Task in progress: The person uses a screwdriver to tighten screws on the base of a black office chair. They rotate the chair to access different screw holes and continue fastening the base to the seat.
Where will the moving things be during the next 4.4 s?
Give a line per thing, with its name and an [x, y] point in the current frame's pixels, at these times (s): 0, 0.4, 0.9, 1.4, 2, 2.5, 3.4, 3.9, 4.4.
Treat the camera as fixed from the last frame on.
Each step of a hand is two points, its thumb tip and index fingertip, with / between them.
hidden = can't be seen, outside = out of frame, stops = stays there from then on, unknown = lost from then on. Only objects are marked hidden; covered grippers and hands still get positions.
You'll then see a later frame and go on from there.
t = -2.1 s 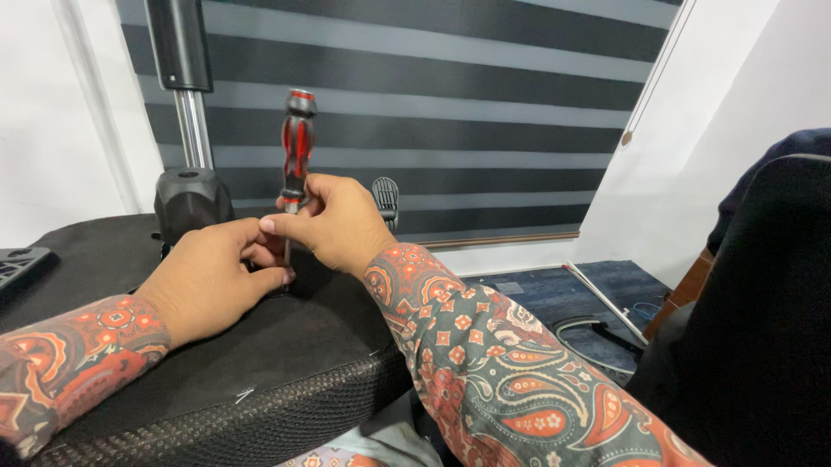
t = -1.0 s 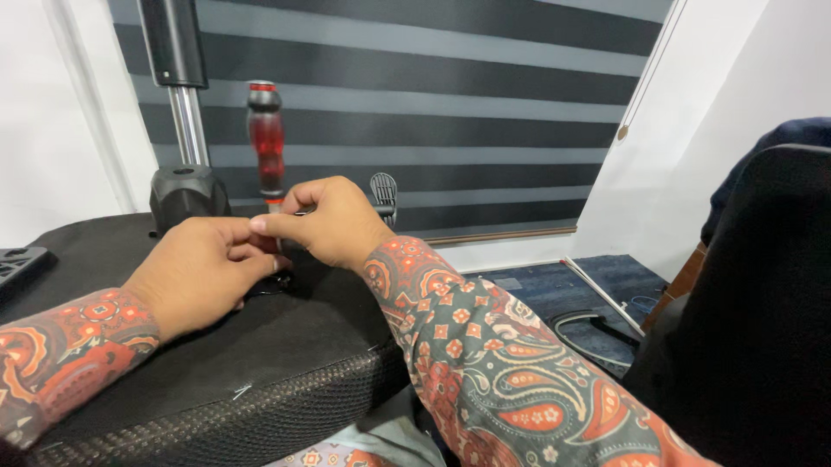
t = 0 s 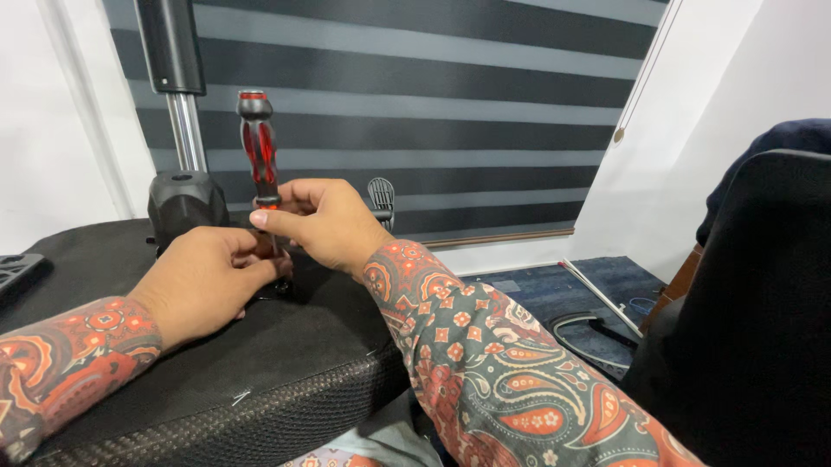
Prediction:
red and black screwdriver: [266, 189] [267, 190] [284, 191] [295, 194] [295, 195] [279, 195] [293, 195] [286, 196] [271, 194]
left hand: [290, 264]/[283, 274] [288, 267]/[280, 275] [291, 266]/[282, 273] [284, 271]/[276, 277] [260, 227]/[249, 172] [261, 217]/[255, 190] [286, 253]/[287, 246] [289, 270]/[281, 274] [288, 268]/[278, 264]
right hand: [257, 219]/[262, 215] [249, 222]/[260, 199] [254, 220]/[264, 199] [267, 231]/[278, 222] [261, 235]/[266, 232] [268, 249]/[273, 242] [288, 259]/[303, 260] [293, 221]/[308, 224] [256, 158]/[247, 85]

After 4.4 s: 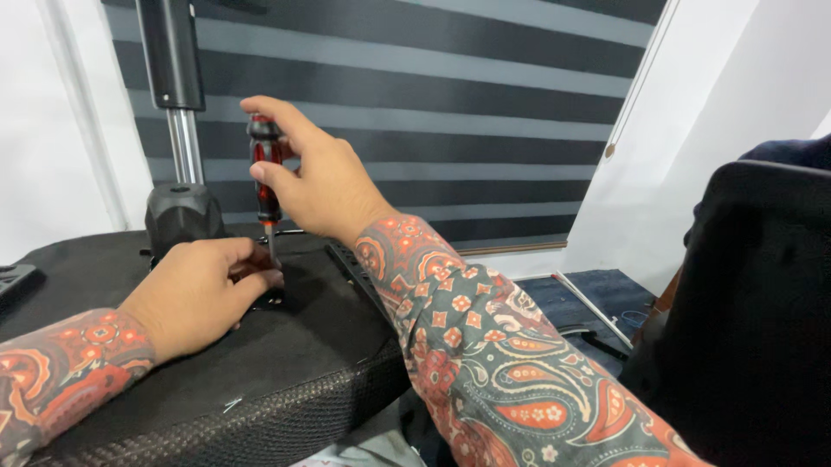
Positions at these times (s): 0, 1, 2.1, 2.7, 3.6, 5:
red and black screwdriver: [267, 205] [263, 206] hidden [278, 218] [277, 208] [270, 207]
left hand: [282, 278]/[272, 274] [280, 270]/[269, 264] [281, 281]/[283, 264] [271, 283]/[281, 271] [232, 233]/[196, 219] [221, 231]/[197, 217]
right hand: [254, 170]/[247, 100] [234, 175]/[242, 112] [233, 105]/[225, 143] [272, 104]/[260, 132] [265, 102]/[256, 136] [257, 100]/[231, 125]

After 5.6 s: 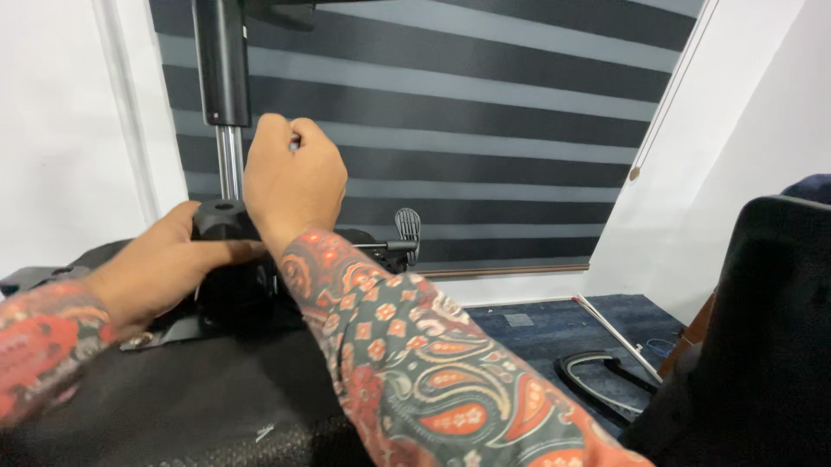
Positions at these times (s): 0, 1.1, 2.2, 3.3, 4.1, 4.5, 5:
red and black screwdriver: [295, 145] [152, 256] [144, 254] [124, 173] [319, 215] [311, 221] [307, 221]
left hand: [257, 242]/[249, 235] [139, 239]/[172, 251] [130, 243]/[164, 254] [148, 304]/[154, 298] [237, 319]/[242, 293] [304, 287]/[310, 279] [314, 277]/[303, 284]
right hand: [277, 123]/[273, 155] [144, 99]/[123, 150] [115, 111]/[95, 139] [141, 123]/[109, 163] [344, 104]/[318, 145] [328, 119]/[305, 154] [313, 120]/[293, 159]

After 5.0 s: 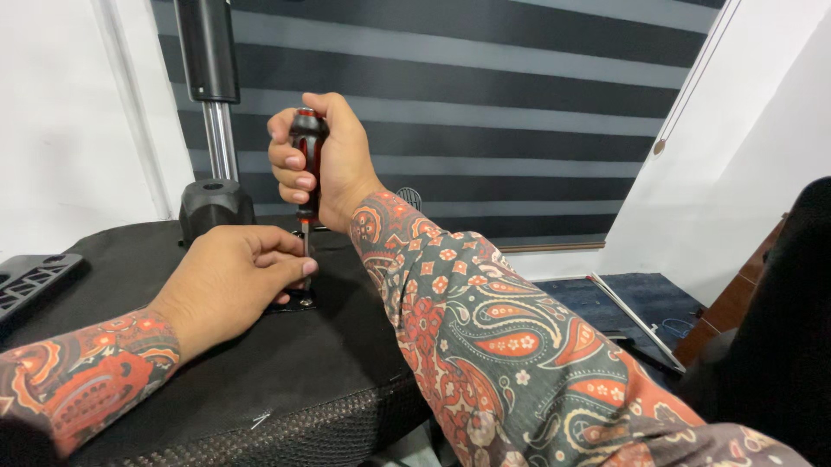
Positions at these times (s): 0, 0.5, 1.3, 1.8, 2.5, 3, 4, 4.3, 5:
red and black screwdriver: [306, 205] [292, 158] [303, 191] [315, 132] [279, 140] [302, 204] [297, 211] [297, 203] [303, 195]
left hand: [315, 264]/[305, 271] [314, 263]/[299, 266] [307, 268]/[320, 270] [309, 272]/[310, 262] [307, 254]/[312, 262] [316, 254]/[309, 266] [317, 261]/[290, 260] [313, 263]/[302, 263] [309, 259]/[312, 251]
right hand: [309, 94]/[288, 137] [309, 98]/[280, 144] [315, 101]/[289, 127] [305, 93]/[296, 125] [292, 95]/[269, 131] [310, 102]/[287, 129] [274, 95]/[275, 141] [254, 151]/[276, 169] [275, 204]/[280, 209]

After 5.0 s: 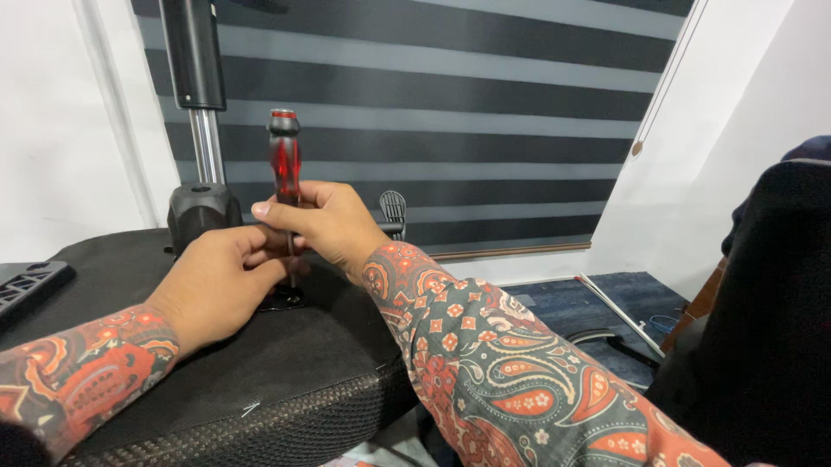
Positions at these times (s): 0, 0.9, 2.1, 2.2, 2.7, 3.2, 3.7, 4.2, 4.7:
red and black screwdriver: [288, 198] [278, 199] [292, 200] [292, 199] [307, 205] [301, 200] [275, 204] [276, 204] [269, 202]
left hand: [296, 261]/[299, 253] [294, 265]/[292, 263] [298, 276]/[294, 265] [297, 278]/[294, 266] [298, 287]/[297, 278] [295, 261]/[294, 258] [291, 272]/[284, 282] [299, 268]/[296, 272] [296, 267]/[284, 264]
right hand: [260, 208]/[266, 213] [268, 205]/[267, 213] [269, 207]/[273, 189] [266, 207]/[276, 189] [282, 205]/[292, 188] [272, 210]/[277, 204] [268, 230]/[281, 192] [271, 230]/[279, 193] [271, 227]/[289, 185]

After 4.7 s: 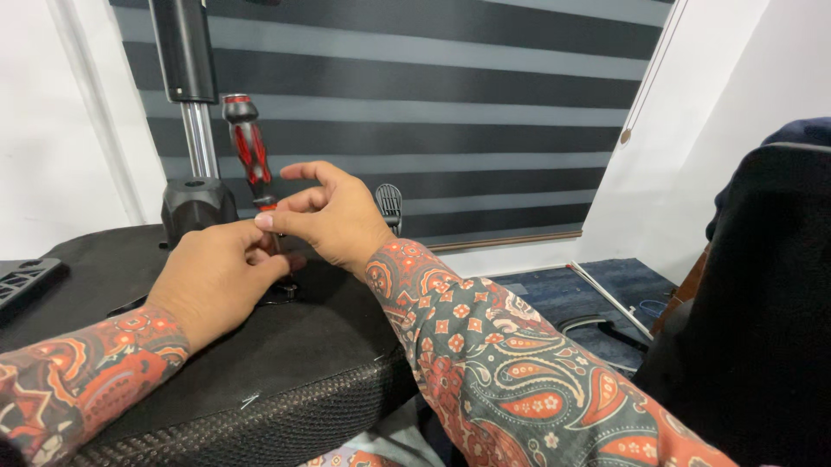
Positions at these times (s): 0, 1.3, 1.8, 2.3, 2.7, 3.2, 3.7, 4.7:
red and black screwdriver: [262, 195] [278, 190] [275, 189] [309, 175] [321, 178] stops
left hand: [291, 259]/[279, 256] [290, 259]/[286, 265] [294, 265]/[280, 264] [293, 289]/[285, 268] [288, 294]/[284, 266] [283, 289]/[290, 263] [270, 287]/[290, 259] [294, 289]/[287, 282]
right hand: [265, 220]/[281, 177] [270, 214]/[279, 185] [273, 212]/[281, 190] [297, 189]/[299, 185] [310, 188]/[312, 186] [309, 190]/[313, 187] stops

